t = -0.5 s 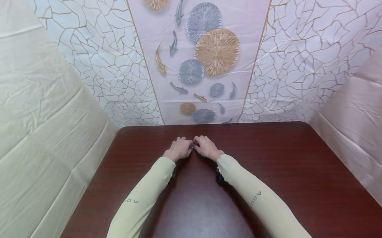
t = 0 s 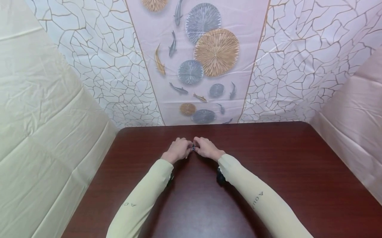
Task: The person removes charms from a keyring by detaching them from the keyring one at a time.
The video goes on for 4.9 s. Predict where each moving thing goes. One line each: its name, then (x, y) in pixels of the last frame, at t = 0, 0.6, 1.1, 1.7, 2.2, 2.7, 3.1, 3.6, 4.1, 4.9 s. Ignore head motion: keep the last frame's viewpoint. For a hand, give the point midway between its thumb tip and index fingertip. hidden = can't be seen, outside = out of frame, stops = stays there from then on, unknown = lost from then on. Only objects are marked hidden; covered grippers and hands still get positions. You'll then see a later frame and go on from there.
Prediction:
keyring with keys and charms: (193, 148) (192, 152) (198, 150) (204, 147) (206, 148) (209, 151) (212, 151) (211, 148) stops
left hand: (195, 149) (194, 147) (200, 144) (206, 141) (208, 143) (212, 152) (214, 150) (215, 147) stops
right hand: (199, 147) (199, 147) (204, 142) (211, 139) (213, 142) (217, 145) (218, 143) stops

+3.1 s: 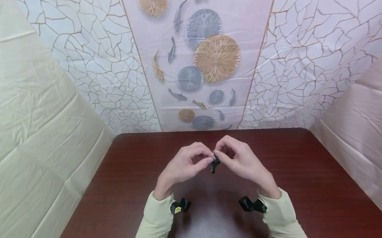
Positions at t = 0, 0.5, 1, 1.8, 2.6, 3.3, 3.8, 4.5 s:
keyring with keys and charms: (214, 163) (214, 161) (214, 162) (215, 160) (217, 163) (220, 169) stops
left hand: (216, 160) (217, 157) (217, 157) (218, 155) (220, 159) (224, 163) stops
right hand: (219, 152) (220, 153) (222, 152) (221, 152) (224, 155) (227, 157) stops

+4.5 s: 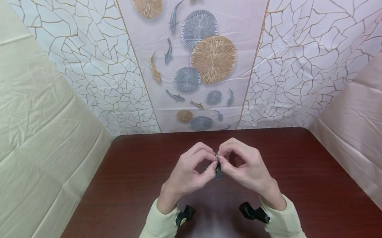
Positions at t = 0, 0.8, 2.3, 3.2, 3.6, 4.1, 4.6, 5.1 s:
keyring with keys and charms: (218, 169) (214, 176) (211, 176) (210, 173) (210, 175) (212, 176) (211, 177) (212, 180)
small blue charm: hidden hidden hidden (219, 175) (218, 177) (219, 181) stops
left hand: (220, 161) (217, 162) (214, 162) (213, 161) (212, 161) (216, 164) (212, 165) (213, 166)
right hand: (224, 158) (221, 161) (222, 166) (219, 168) (219, 170) stops

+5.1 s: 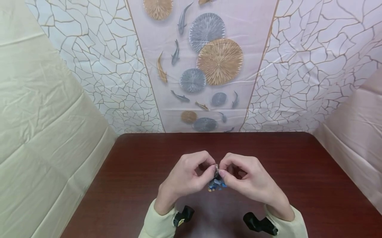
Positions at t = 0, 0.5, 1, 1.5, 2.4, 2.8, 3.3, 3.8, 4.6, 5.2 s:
keyring with keys and charms: (215, 180) (215, 179) (214, 180) (213, 179) (213, 179) (213, 180) (212, 180) (212, 179) (210, 178) (208, 173)
small blue charm: (223, 184) (223, 183) (220, 183) (220, 184) (221, 184) (220, 184) (220, 186) (220, 185) (218, 182) (217, 178)
left hand: (217, 167) (216, 167) (215, 167) (214, 168) (216, 166) (213, 168) (215, 167) (214, 165) (211, 165) (210, 162)

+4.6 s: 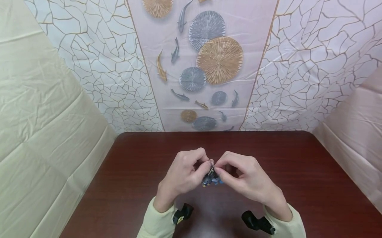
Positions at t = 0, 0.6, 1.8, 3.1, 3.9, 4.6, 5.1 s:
small blue charm: (218, 181) (217, 177) (252, 171) (271, 179) stops
left hand: (211, 164) (210, 161) (216, 161) (217, 161) (216, 162) stops
right hand: (220, 170) (222, 170) (255, 162) (271, 170) (269, 171) (269, 166) (261, 163)

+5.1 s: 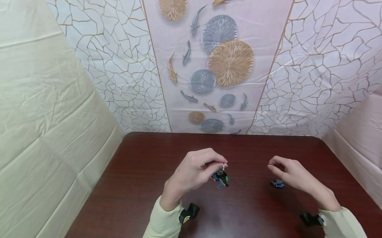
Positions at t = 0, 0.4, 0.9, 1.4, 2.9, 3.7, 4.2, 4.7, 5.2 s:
keyring with keys and charms: (221, 177) (221, 178) (221, 177) (220, 177) (222, 178) (228, 182) (232, 186) (232, 187) (227, 185)
left hand: (229, 165) (229, 165) (229, 164) (228, 164) (229, 163) (235, 170) (231, 177) (237, 179) (233, 177)
right hand: (270, 166) (262, 165) (253, 162) (243, 165) (230, 173) (233, 169) (234, 170) (234, 168) (239, 175)

